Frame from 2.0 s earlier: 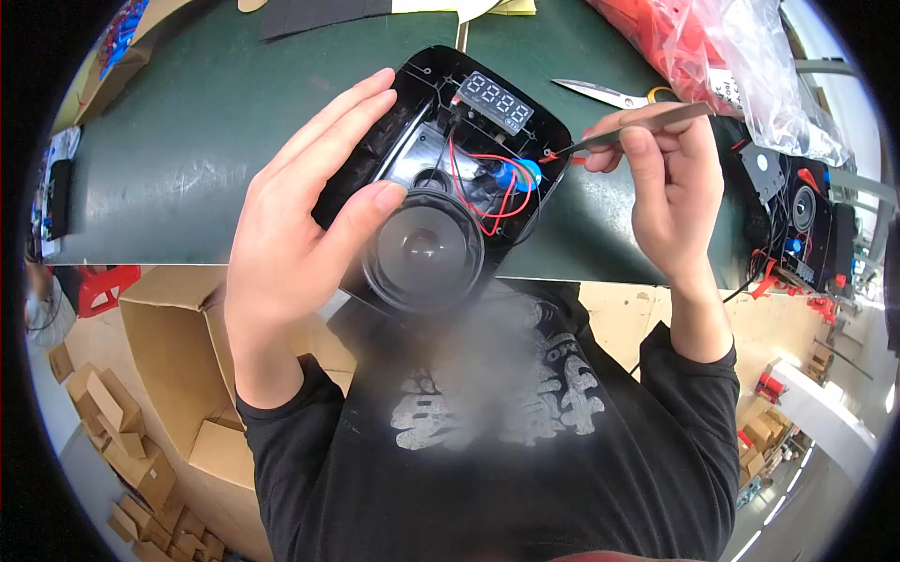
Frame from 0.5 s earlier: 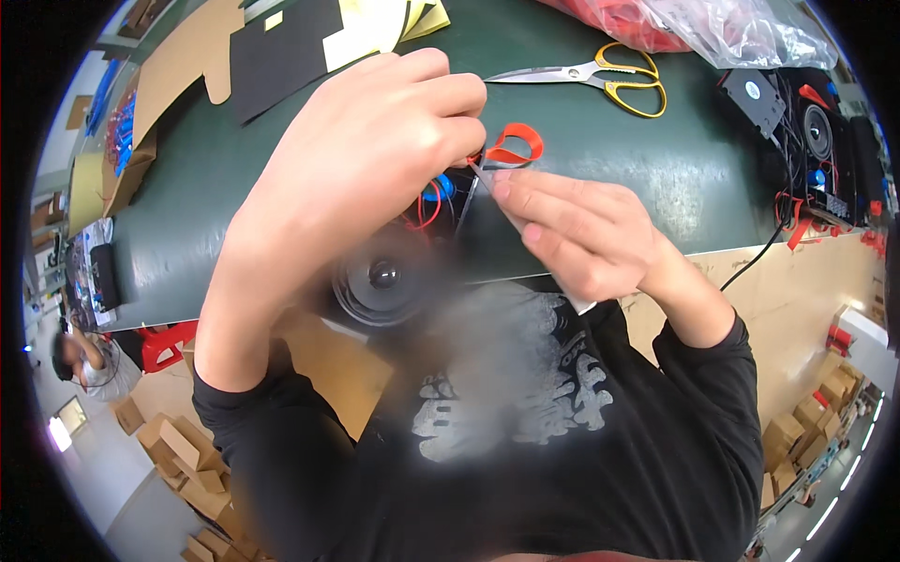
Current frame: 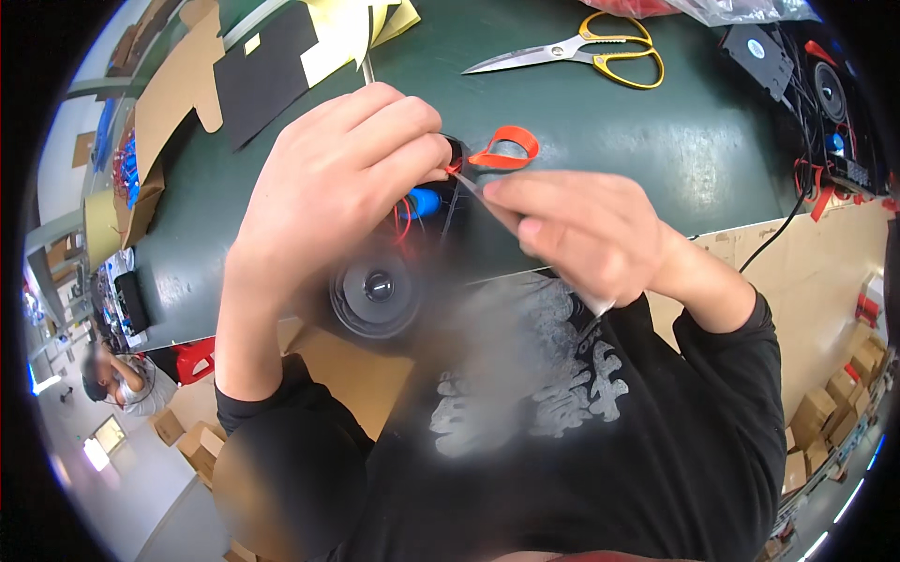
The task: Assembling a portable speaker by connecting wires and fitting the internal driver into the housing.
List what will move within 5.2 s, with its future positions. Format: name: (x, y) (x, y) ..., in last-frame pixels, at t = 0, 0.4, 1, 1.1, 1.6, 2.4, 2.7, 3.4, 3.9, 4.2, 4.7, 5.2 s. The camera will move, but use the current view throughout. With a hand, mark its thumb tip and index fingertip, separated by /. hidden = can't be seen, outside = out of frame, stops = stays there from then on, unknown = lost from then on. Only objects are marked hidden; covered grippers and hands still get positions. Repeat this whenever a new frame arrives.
black speaker housing with digital display: (411, 228) (411, 228) (411, 228) (411, 228) (411, 228) (404, 244) (417, 259) stops
metal tweezers: (527, 236) (507, 259) (609, 131) (612, 123) (646, 115) (542, 206) (515, 250) (524, 250) (515, 262) (509, 271) (525, 243) (508, 255)
red ribbon strap: (503, 149) (504, 154) (503, 156) (503, 154) (503, 153) (510, 149) (516, 160) (527, 171) (531, 185) (534, 187) (545, 185) (542, 190)
left hand: (423, 183)/(424, 157) (421, 177)/(430, 158) (419, 175)/(428, 155) (418, 172)/(428, 152) (407, 174)/(429, 157) (416, 212)/(429, 172) (426, 213)/(441, 179) (420, 219)/(445, 190) (453, 243)/(464, 211) (436, 237)/(464, 205) (449, 243)/(462, 214) (452, 239)/(465, 210)
right hand: (521, 223)/(535, 218) (521, 243)/(546, 248) (593, 129)/(582, 110) (598, 119)/(586, 100) (605, 106)/(594, 80) (538, 219)/(540, 198) (542, 268)/(554, 265) (546, 299)/(552, 282) (551, 311)/(556, 298) (533, 309)/(549, 318) (553, 320)/(572, 314) (511, 350)/(529, 347)

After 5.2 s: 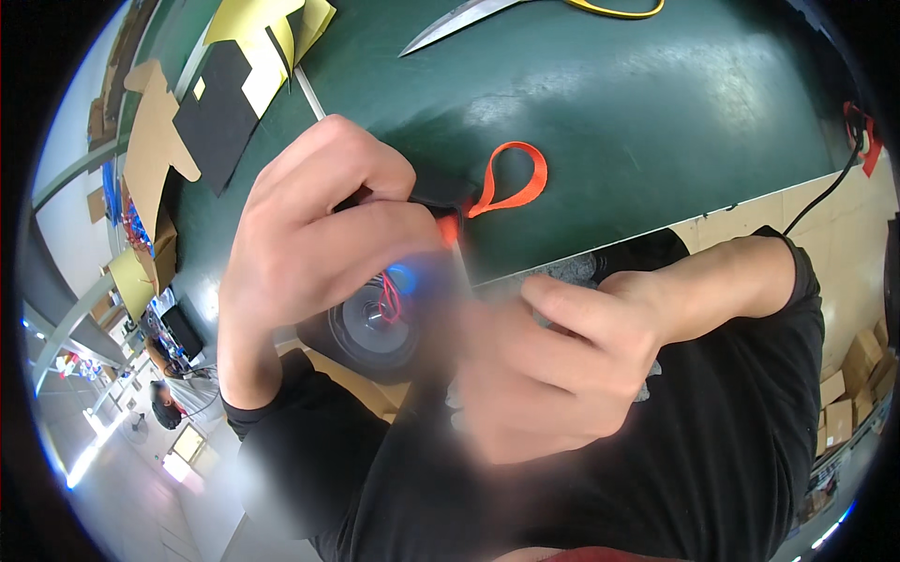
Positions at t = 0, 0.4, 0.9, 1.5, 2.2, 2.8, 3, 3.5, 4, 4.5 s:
metal tweezers: (465, 278) (476, 285) (534, 3) (462, 16) (450, 19) (450, 19) (450, 19) outside (573, 309) (538, 241)
red ribbon strap: (508, 180) (520, 187) (519, 194) (517, 190) (524, 207) (528, 205) (530, 207) (537, 199) (527, 209) (472, 209)
left hand: (416, 256)/(418, 226) (410, 241)/(414, 207) (410, 241)/(412, 213) (405, 209)/(405, 197) (407, 217)/(382, 200) (412, 215)/(383, 200) (413, 217)/(389, 199) (416, 207)/(395, 190) (431, 192)/(407, 183) (424, 191)/(399, 182)
right hand: (488, 371)/(508, 366) (508, 316)/(511, 300) outside (455, 1)/outside (586, 225)/(614, 204) (593, 242)/(610, 201) (598, 69)/(563, 46) outside (591, 273)/(591, 278) (499, 237)/(479, 232)

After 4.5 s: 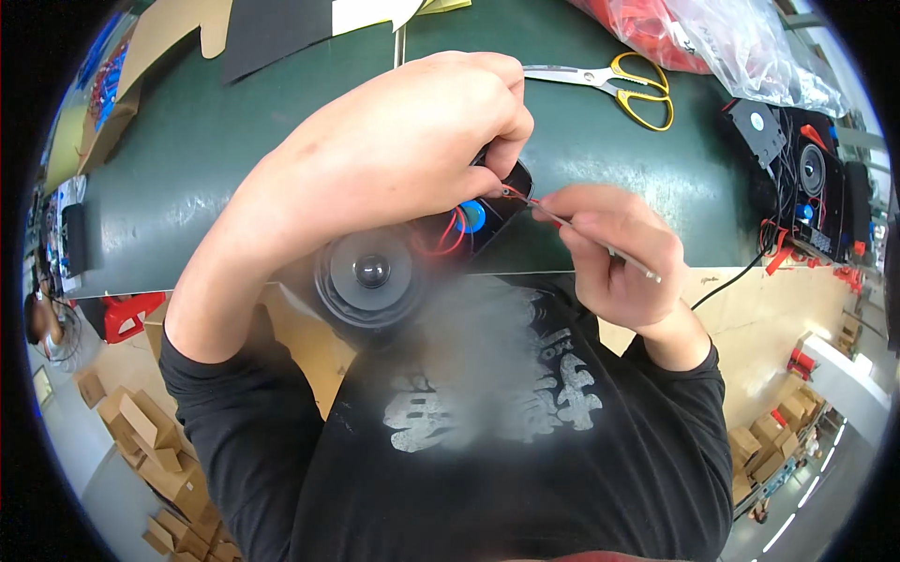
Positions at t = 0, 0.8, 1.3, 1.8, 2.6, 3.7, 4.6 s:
black speaker housing with digital display: (429, 232) (429, 232) (429, 232) (429, 232) (429, 232) (422, 241) (387, 208)
metal tweezers: (591, 236) (580, 266) (591, 238) (620, 268) (578, 102) stops
red ribbon strap: (532, 202) (554, 202) (548, 213) (559, 207) (568, 213) (567, 211) (575, 194)
left hand: (480, 176)/(474, 156) (465, 187)/(469, 162) (466, 182)/(476, 168) (467, 184)/(476, 170) (464, 179)/(464, 157) (479, 178)/(467, 159) (385, 365)/(361, 339)
right hand: (534, 234)/(555, 213) (536, 270)/(574, 239) (533, 233)/(554, 215) (558, 254)/(600, 232) (574, 162)/(596, 133) (599, 238)/(581, 218) (544, 214)/(546, 184)

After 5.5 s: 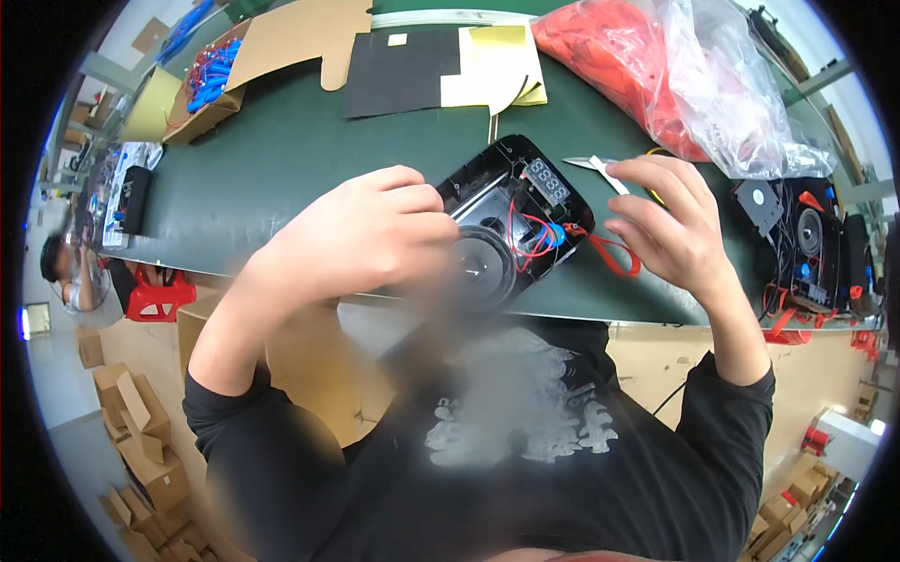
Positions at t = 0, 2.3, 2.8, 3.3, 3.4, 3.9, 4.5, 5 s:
round speaker driver: (474, 266) (467, 250) (444, 221) (435, 213) (428, 211) (436, 223) stops
square black foam pad: hidden hidden hidden (426, 39) (432, 45) (472, 229) (460, 225) (458, 227)
left hand: (406, 266)/(427, 252) (442, 228)/(447, 225) (429, 200)/(434, 189) (392, 180)/(410, 166) (385, 184)/(409, 162) (385, 203)/(413, 174) unknown
right hand: (612, 225)/(625, 206) (456, 74)/(467, 65) (461, 56)/(466, 57) (437, 30)/(439, 24) (440, 43)/(442, 31) (510, 257)/(508, 237) (512, 250)/(493, 233) (508, 254)/(480, 237)

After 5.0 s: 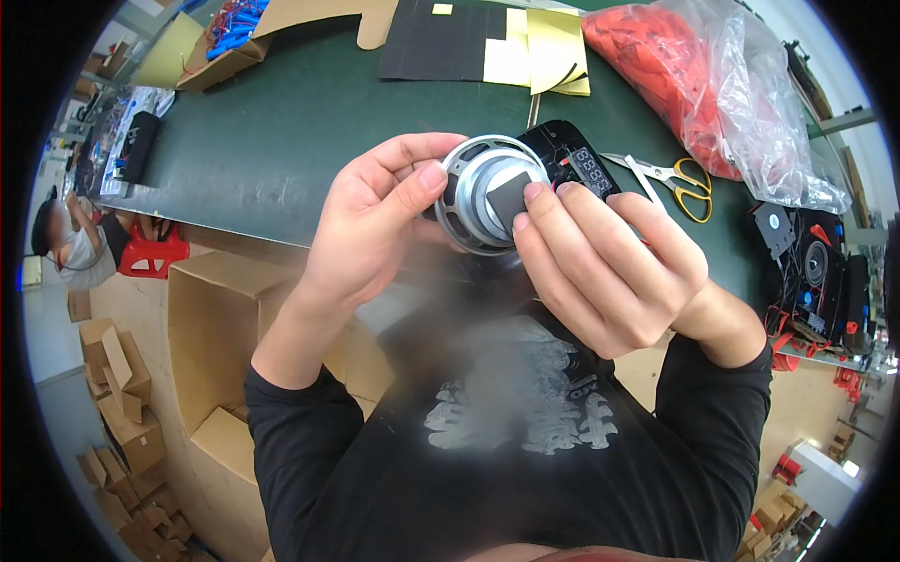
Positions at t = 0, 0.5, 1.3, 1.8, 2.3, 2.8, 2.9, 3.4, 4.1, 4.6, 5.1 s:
round speaker driver: (489, 195) (487, 193) (506, 244) (503, 231) stops
black foam sheet with yellow backing: (555, 56) (555, 56) (555, 56) (555, 59) (536, 71) (542, 100) (542, 100) (526, 94) (531, 10) (542, 37) (542, 37)
narrow black foam strip: hidden hidden hidden hidden hidden hidden hidden (522, 99) (396, 98) (483, 121) (589, 199)
left hand: (435, 163)/(464, 143) (424, 164)/(457, 142) (456, 237)/(481, 215) (455, 242)/(478, 240) (460, 254)/(482, 243) (512, 105)/(537, 72) (514, 99)/(537, 73) (499, 105)/(506, 91) (350, 84)/(363, 70) (455, 133)/(476, 113) (435, 226)/(468, 208)
right hand: (558, 237)/(536, 215) (549, 246)/(521, 213) (618, 142)/(615, 121) (580, 81)/(580, 57) (567, 75)/(565, 51) (553, 115)/(558, 87) (554, 123)/(559, 99) (544, 112)/(549, 93) (553, 23)/(551, 3) (488, 140)/(489, 105) (586, 183)/(589, 154)

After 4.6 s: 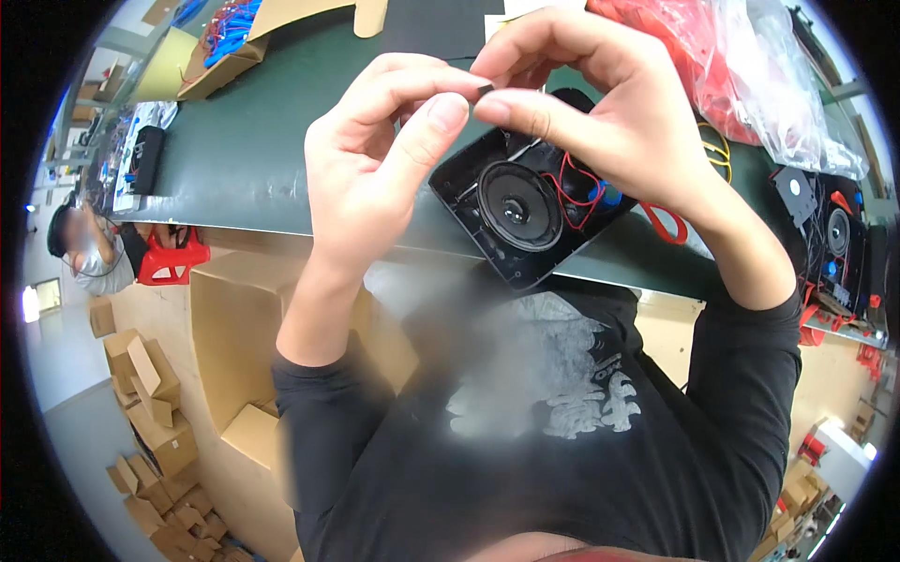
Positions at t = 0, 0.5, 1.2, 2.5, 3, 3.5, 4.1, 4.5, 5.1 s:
round speaker driver: (519, 207) (521, 207) (535, 217) (556, 208) (555, 208) (550, 194) (543, 172) (543, 176) (553, 183)
narrow black foam strip: (484, 91) (604, 165) (639, 185) (598, 193) (591, 192) (578, 176) (572, 154) (560, 156) (545, 161)
left hand: (455, 106)/(475, 83) (447, 204)/(480, 183) (461, 219)/(464, 195) (530, 198)/(536, 175) (524, 199)/(535, 176) (504, 184)/(514, 164) (474, 159)/(480, 139) (462, 162)/(462, 143) (458, 166)/(461, 150)
right hand: (491, 110)/(488, 75) (600, 149)/(599, 119) (626, 164)/(614, 130) (599, 187)/(593, 131) (595, 188)/(592, 126) (615, 190)/(601, 138) (625, 167)/(623, 189) (620, 168)/(611, 191) (607, 177)/(594, 193)

